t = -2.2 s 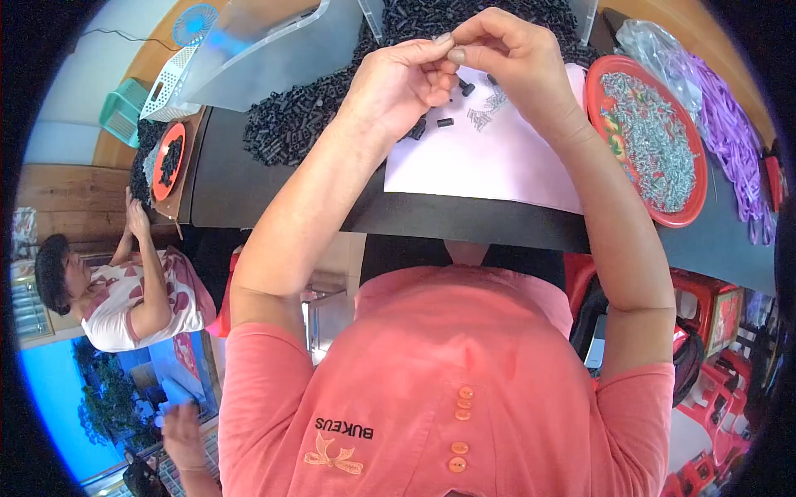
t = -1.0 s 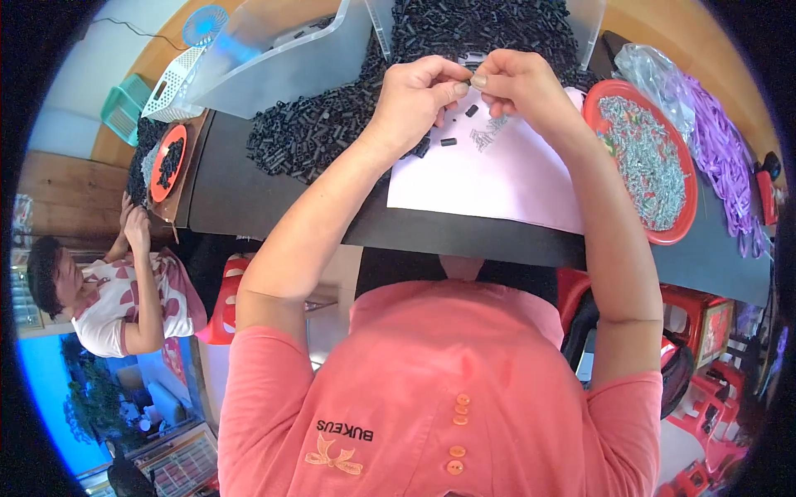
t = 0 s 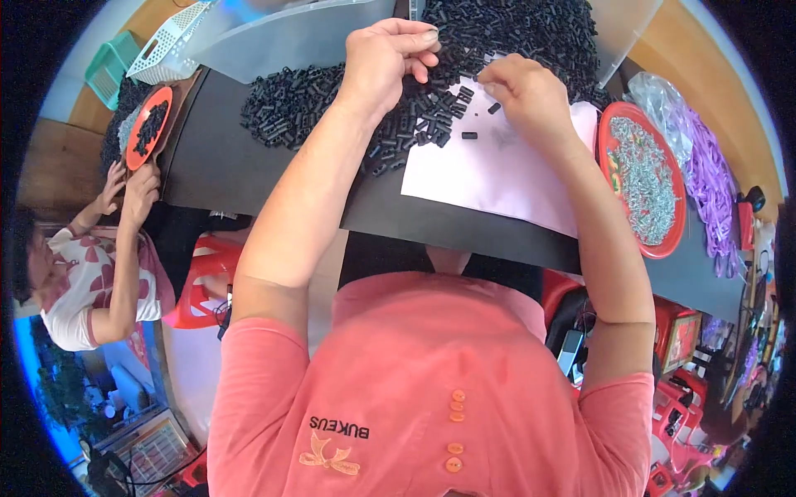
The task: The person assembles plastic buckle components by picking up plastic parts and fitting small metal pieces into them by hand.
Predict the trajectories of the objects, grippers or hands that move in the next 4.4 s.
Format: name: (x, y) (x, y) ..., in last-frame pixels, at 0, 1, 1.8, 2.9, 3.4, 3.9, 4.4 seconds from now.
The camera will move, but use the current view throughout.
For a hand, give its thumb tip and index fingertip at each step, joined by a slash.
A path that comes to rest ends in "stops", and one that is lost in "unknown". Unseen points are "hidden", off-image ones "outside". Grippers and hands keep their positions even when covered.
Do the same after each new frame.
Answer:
small black plastic insert: (437, 35) (433, 32) (440, 38) (454, 53) (477, 67) hidden hidden
left hand: (430, 34)/(434, 33) (426, 32)/(427, 31) (435, 43)/(435, 41) (451, 53)/(449, 53) (476, 73)/(475, 69) (479, 83)/(475, 76) (481, 88)/(481, 83)
right hand: (494, 82)/(486, 76) (499, 65)/(488, 57) (484, 88)/(473, 78) (481, 86)/(477, 80) (492, 66)/(486, 62) (493, 72)/(488, 68) (490, 77)/(486, 70)

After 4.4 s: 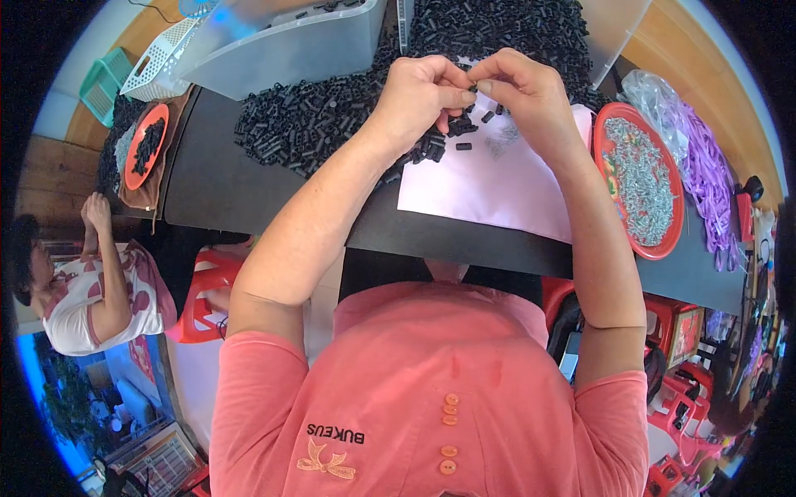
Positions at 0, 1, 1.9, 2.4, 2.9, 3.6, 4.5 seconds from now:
black plastic buckle housing: (474, 88) (465, 69) (487, 90) hidden hidden hidden hidden
left hand: (473, 97)/(473, 92) (461, 74)/(460, 78) (480, 85)/(481, 94) outside (486, 140)/(484, 128) (497, 122)/(485, 121) (494, 116)/(493, 114)
right hand: (482, 86)/(477, 78) (466, 91)/(474, 59) (472, 95)/(493, 90) (503, 70)/(506, 65) (523, 129)/(521, 123) (523, 127)/(521, 115) (524, 120)/(519, 113)

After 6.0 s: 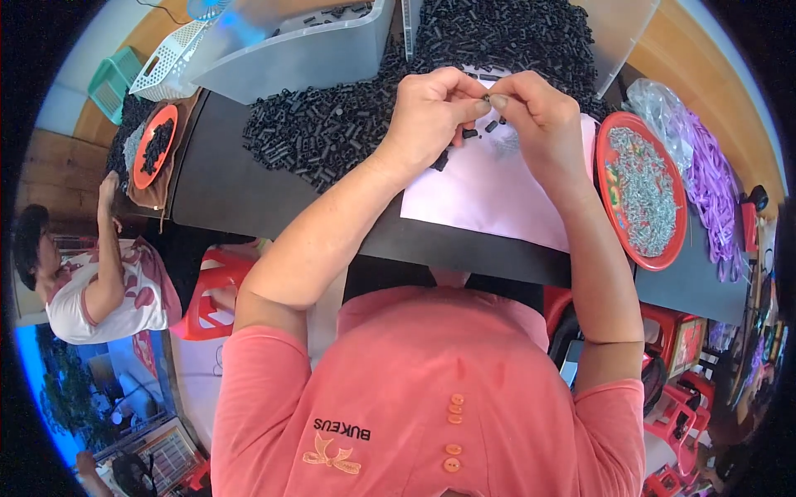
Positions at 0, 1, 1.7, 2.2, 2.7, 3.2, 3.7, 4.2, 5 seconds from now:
small black plastic insert: (486, 98) (461, 72) (472, 82) hidden hidden hidden hidden hidden hidden
black plastic buckle housing: hidden hidden (477, 78) (475, 89) (476, 89) (474, 89) (485, 103) hidden hidden
left hand: (488, 106)/(487, 101) (461, 74)/(459, 73) (471, 85)/(469, 87) (472, 91)/(471, 91) (478, 99)/(477, 101) (467, 91)/(471, 95) (478, 96)/(480, 104) outside (489, 138)/(492, 134)
right hand: (496, 101)/(499, 95) (486, 111)/(477, 107) (488, 68)/(475, 70) (482, 80)/(475, 83) (483, 85)/(490, 86) (469, 110)/(478, 91) (476, 110)/(493, 102) (545, 56)/(556, 47) (535, 80)/(537, 76)

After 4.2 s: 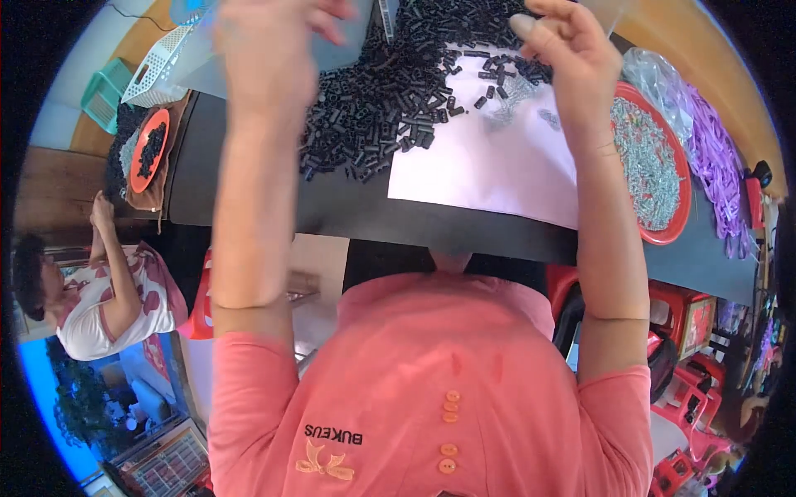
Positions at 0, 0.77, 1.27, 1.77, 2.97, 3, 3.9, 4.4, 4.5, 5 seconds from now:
small black plastic insert: hidden hidden hidden (477, 80) (465, 72) stops
left hand: outside (471, 114)/(474, 109) (477, 92)/(468, 87) (473, 83)/(467, 78) (468, 82)/(461, 68) (467, 83)/(461, 67) (465, 84)/(465, 68) (462, 81)/(461, 73) stops
right hand: (516, 21)/(527, 11) (510, 48)/(513, 44) (500, 69)/(509, 87) (491, 67)/(500, 81) (477, 68)/(479, 77) (476, 69)/(478, 78) (473, 66)/(483, 80) (466, 70)/(480, 85) (469, 66)/(484, 83) (466, 66)/(470, 67)

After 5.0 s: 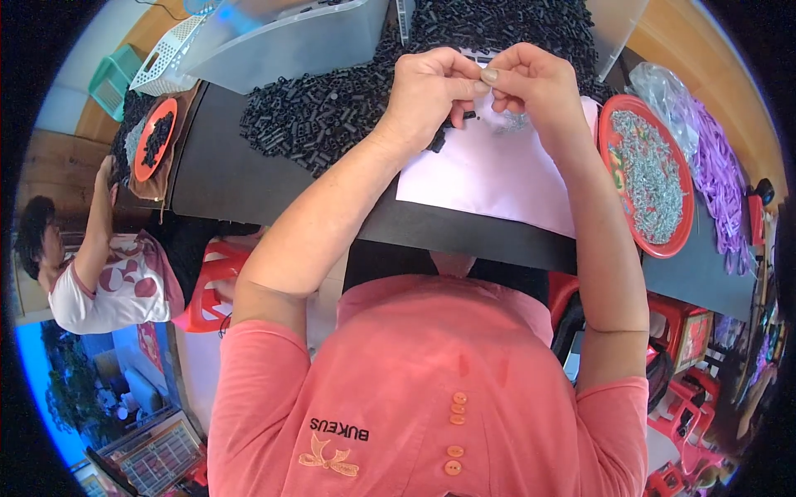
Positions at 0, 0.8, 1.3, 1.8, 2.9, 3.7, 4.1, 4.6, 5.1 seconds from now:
small black plastic insert: (484, 80) (485, 79) (435, 32) (442, 31) (468, 58) hidden hidden hidden hidden
left hand: (484, 83)/(483, 82) (480, 76)/(481, 79) (430, 36)/(436, 34) (436, 37)/(441, 34) (464, 60)/(465, 60) (461, 64)/(466, 61) (469, 65)/(470, 63) (475, 74)/(476, 71) (469, 74)/(471, 73)
right hand: (486, 73)/(490, 74) (496, 74)/(496, 77) (532, 56)/(528, 49) (483, 73)/(479, 69) (475, 66)/(473, 70) (474, 73)/(475, 70) (489, 55)/(484, 54) (488, 62)/(487, 57) (481, 64)/(485, 61)

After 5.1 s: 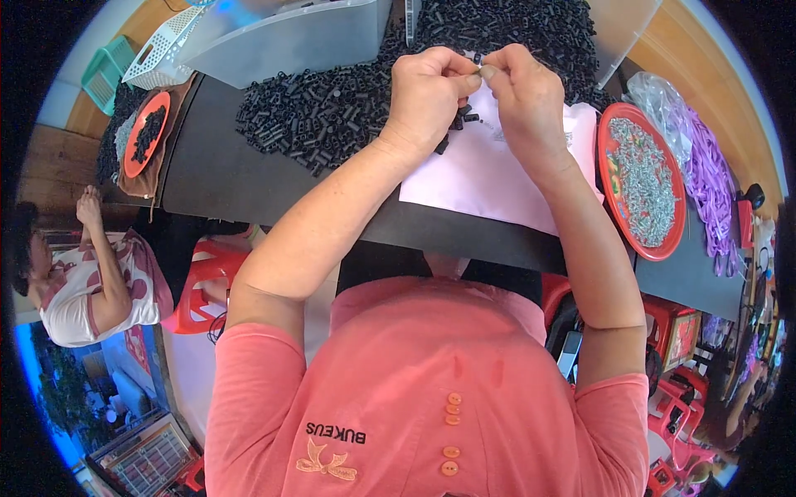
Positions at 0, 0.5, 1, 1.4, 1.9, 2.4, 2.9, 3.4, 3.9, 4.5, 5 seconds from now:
small metal spring: hidden hidden hidden hidden hidden (505, 61) (505, 59) (522, 45) (496, 69) (486, 64) (487, 67)
small black plastic insert: hidden hidden hidden hidden hidden hidden hidden (486, 100) (499, 77) (478, 64) (478, 66)
left hand: (476, 78)/(478, 77) (472, 68)/(472, 69) (481, 78)/(483, 84) (443, 15)/(444, 16) (481, 106)/(486, 101) (497, 55)/(495, 59) (495, 77)/(485, 77) (483, 106)/(483, 98) (501, 79)/(493, 69) (481, 72)/(475, 63) (481, 76)/(481, 66)
right hand: (488, 69)/(492, 66) (469, 87)/(480, 59) (476, 84)/(494, 79) (499, 55)/(506, 41) (537, 44)/(544, 38) (513, 63)/(506, 55) (512, 58)/(512, 56) (527, 51)/(525, 51) (504, 65)/(502, 65) (496, 65)/(491, 64) (499, 68)/(494, 71)

